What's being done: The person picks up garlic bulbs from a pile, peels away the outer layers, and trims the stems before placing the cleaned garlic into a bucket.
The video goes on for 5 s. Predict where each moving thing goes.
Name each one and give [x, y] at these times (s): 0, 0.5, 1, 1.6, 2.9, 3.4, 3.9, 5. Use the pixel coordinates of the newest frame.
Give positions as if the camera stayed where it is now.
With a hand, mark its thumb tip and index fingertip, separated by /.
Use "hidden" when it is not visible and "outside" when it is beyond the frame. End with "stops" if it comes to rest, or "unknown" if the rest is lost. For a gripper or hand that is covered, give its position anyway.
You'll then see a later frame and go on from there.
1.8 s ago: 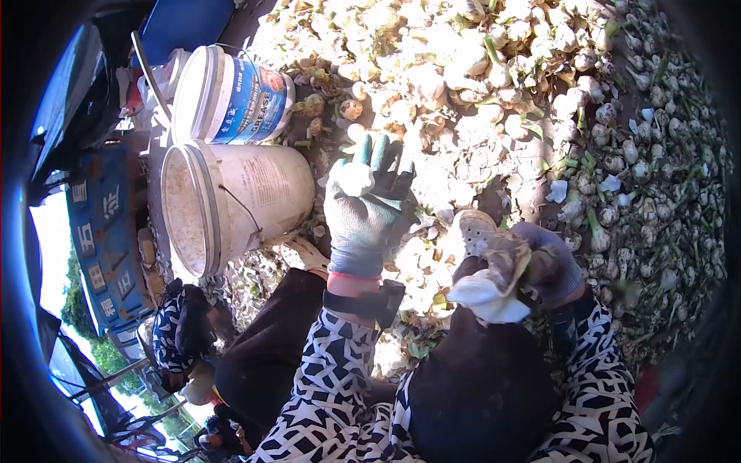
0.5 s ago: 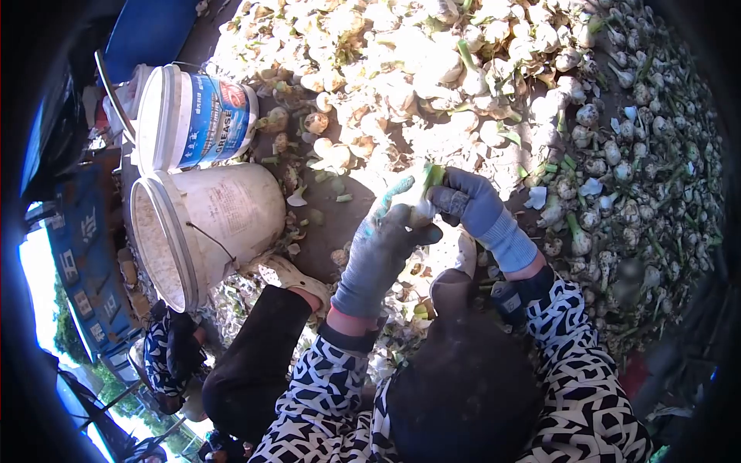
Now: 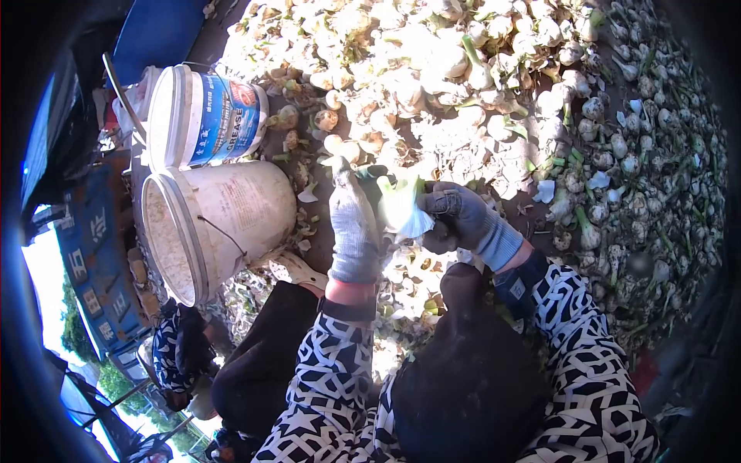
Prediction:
garlic bulb: [395, 206] [334, 200] [335, 196] [153, 110] hidden hidden hidden hidden
garlic bulb: hidden hidden hidden hidden [377, 215] [390, 227] [339, 217] [349, 193]
left hand: [350, 169]/[385, 170] [305, 181]/[326, 162] [325, 176]/[339, 156] [171, 160]/[200, 137] [394, 227]/[355, 187] [374, 213]/[378, 201] [331, 197]/[348, 173] [362, 201]/[345, 174]
right hand: [421, 201]/[409, 211] [501, 255]/[451, 250] [357, 197]/[363, 179] [410, 176]/[406, 155] [400, 216]/[396, 212] [399, 227]/[380, 232] [511, 225]/[473, 215] [373, 187]/[368, 187]

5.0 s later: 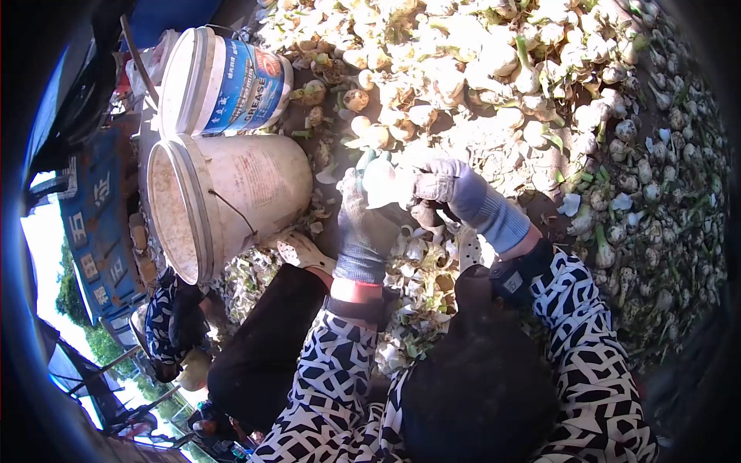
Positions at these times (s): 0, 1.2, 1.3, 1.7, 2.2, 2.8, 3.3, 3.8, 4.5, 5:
garlic bulb: [381, 182] [332, 134] stops
garlic bulb: [423, 116] [416, 182] [416, 184] [421, 198] [402, 239] [331, 207] [359, 206] [343, 194] [346, 211] [156, 219]
garlic bulb: [402, 130] [402, 130] [402, 130] [402, 130] [402, 130] [402, 130] [402, 130] [402, 130] [402, 130] [404, 153]
left hand: [395, 192]/[381, 161] [438, 204]/[405, 162] [433, 205]/[406, 162] [441, 225]/[417, 169] [383, 176]/[415, 192] [308, 189]/[327, 168] [348, 196]/[352, 172] [345, 190]/[336, 161] [305, 193]/[335, 163] [177, 241]/[212, 187]
right hand: [416, 181]/[408, 180] [430, 173]/[438, 175] [433, 176]/[438, 177] [433, 185]/[438, 183] [410, 269]/[407, 273] [534, 265]/[501, 258] [412, 191]/[422, 190] [378, 236]/[411, 212] [441, 242]/[438, 237] [408, 144]/[409, 125]

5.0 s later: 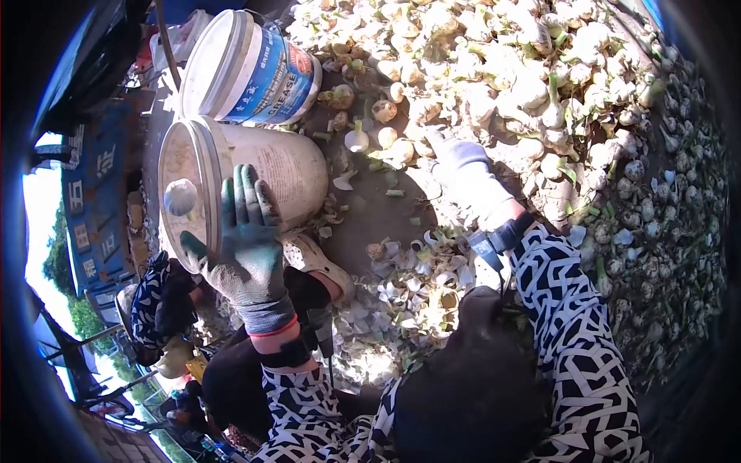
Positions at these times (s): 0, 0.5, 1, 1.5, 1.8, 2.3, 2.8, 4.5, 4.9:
garlic bulb: [428, 168] [428, 196] [426, 221] [413, 233] [373, 213] [365, 217] [146, 227] hidden hidden
garlic bulb: [402, 150] [402, 150] [402, 150] [402, 150] [402, 150] [402, 150] [402, 150] [397, 229] [224, 217]
left hand: [196, 226]/[240, 175] [444, 212]/[416, 173] [448, 227]/[438, 200] [437, 228]/[431, 204] [355, 189]/[389, 170] [353, 203]/[376, 186] [181, 239]/[213, 183] [399, 217]/[397, 206] [212, 221]/[236, 174]
right hand: [434, 162]/[436, 143] [440, 175]/[434, 169] [462, 218]/[453, 222] [490, 223]/[486, 232] [513, 313]/[496, 290] [438, 271]/[428, 261] [419, 181]/[402, 157] [467, 197]/[454, 205] [453, 220]/[451, 203]

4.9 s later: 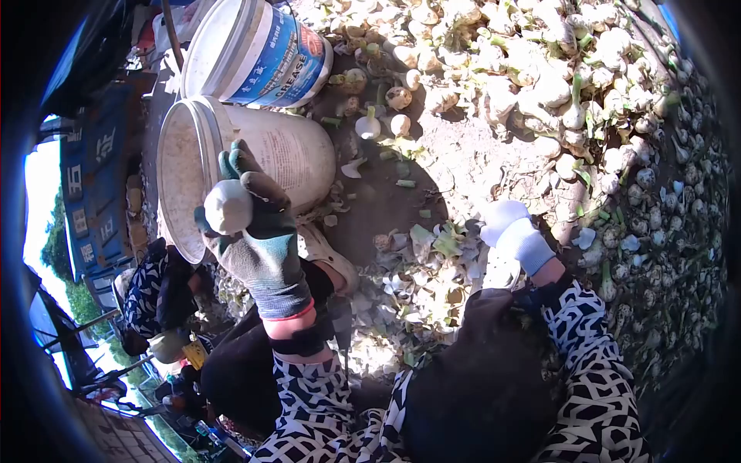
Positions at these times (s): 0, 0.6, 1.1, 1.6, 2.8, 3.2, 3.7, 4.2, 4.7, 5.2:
garlic bulb: [401, 125] [409, 174] [447, 192] [448, 229] [437, 223] [445, 229] [437, 237] [443, 236] [407, 208] [337, 216]
left hand: [216, 213]/[243, 160] [412, 177]/[394, 159] [463, 205]/[435, 169] [454, 209]/[451, 192] [464, 217]/[466, 193] [463, 219]/[480, 203] [437, 204]/[464, 196] [467, 219]/[478, 204] [394, 190]/[411, 162] [315, 200]/[326, 187]
right hand: [467, 216]/[466, 198] [417, 187]/[415, 155] [460, 184]/[465, 180] [484, 239]/[476, 239] [469, 250]/[480, 234] [472, 240]/[470, 261] [472, 240]/[469, 257] [480, 243]/[478, 226] [456, 246]/[464, 224] [462, 227]/[452, 216]

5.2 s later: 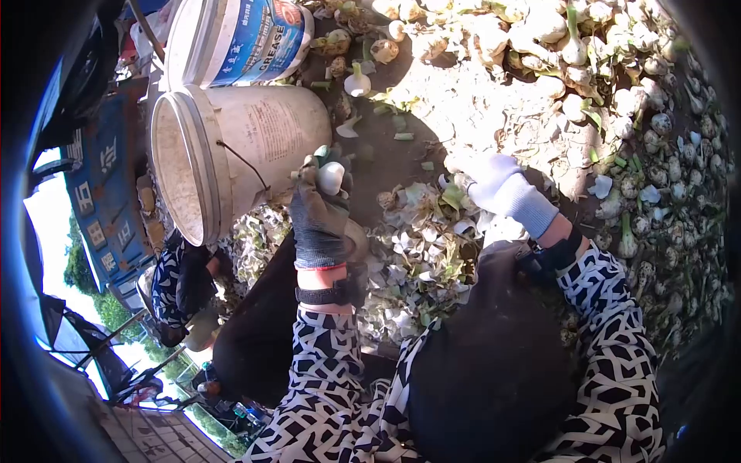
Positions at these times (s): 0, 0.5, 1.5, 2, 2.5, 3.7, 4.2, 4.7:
garlic bulb: [331, 177] hidden hidden hidden [473, 382] hidden [364, 391] [314, 359]
garlic bulb: [387, 200] [388, 192] [617, 413] [587, 442] [534, 432] [469, 426] [359, 437] [294, 401]
left hand: [304, 164]/[315, 150] [398, 202]/[384, 186] [584, 379]/[624, 359] [554, 342]/[587, 278] [507, 382]/[532, 340] [472, 425]/[496, 398] [418, 399]/[379, 391] [263, 344]/[289, 334]
right hand: [465, 176]/[453, 165] [422, 183]/[423, 170] [611, 353]/[614, 322] [555, 425]/[547, 425] [623, 381]/[597, 392] [512, 376]/[567, 343] [562, 392]/[593, 364] [517, 352]/[529, 346]

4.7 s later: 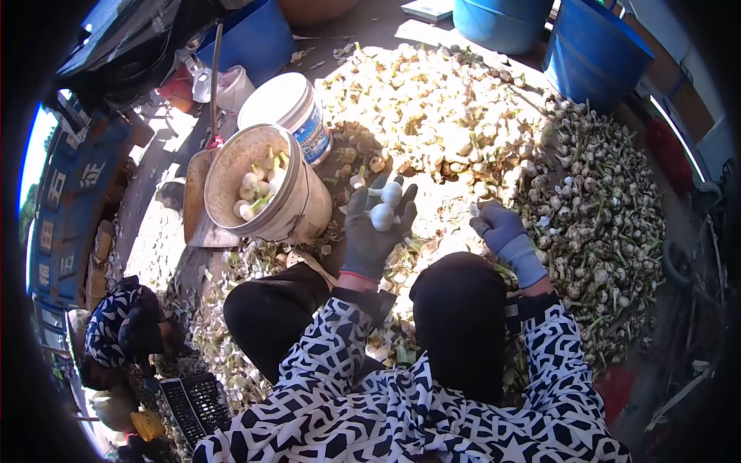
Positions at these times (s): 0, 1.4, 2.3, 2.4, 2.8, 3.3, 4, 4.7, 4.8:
garlic bulb: hidden [438, 157] [436, 166] [436, 167] [433, 164] [427, 175] [425, 172] [411, 172] [402, 164]
left hand: [366, 189]/[385, 180] [443, 170]/[445, 154] [430, 164]/[427, 163] [437, 167]/[434, 161] [435, 151]/[433, 156] [424, 162]/[428, 161] [425, 161]/[429, 161] [415, 161]/[411, 161] [393, 146]/[406, 145]
right hand: [475, 221]/[480, 223] [474, 158]/[470, 163] [455, 164]/[446, 168] [452, 167]/[443, 172] [444, 182]/[449, 177] [439, 174]/[436, 183] [430, 178]/[437, 184] [440, 203]/[437, 203] [439, 223]/[436, 223]

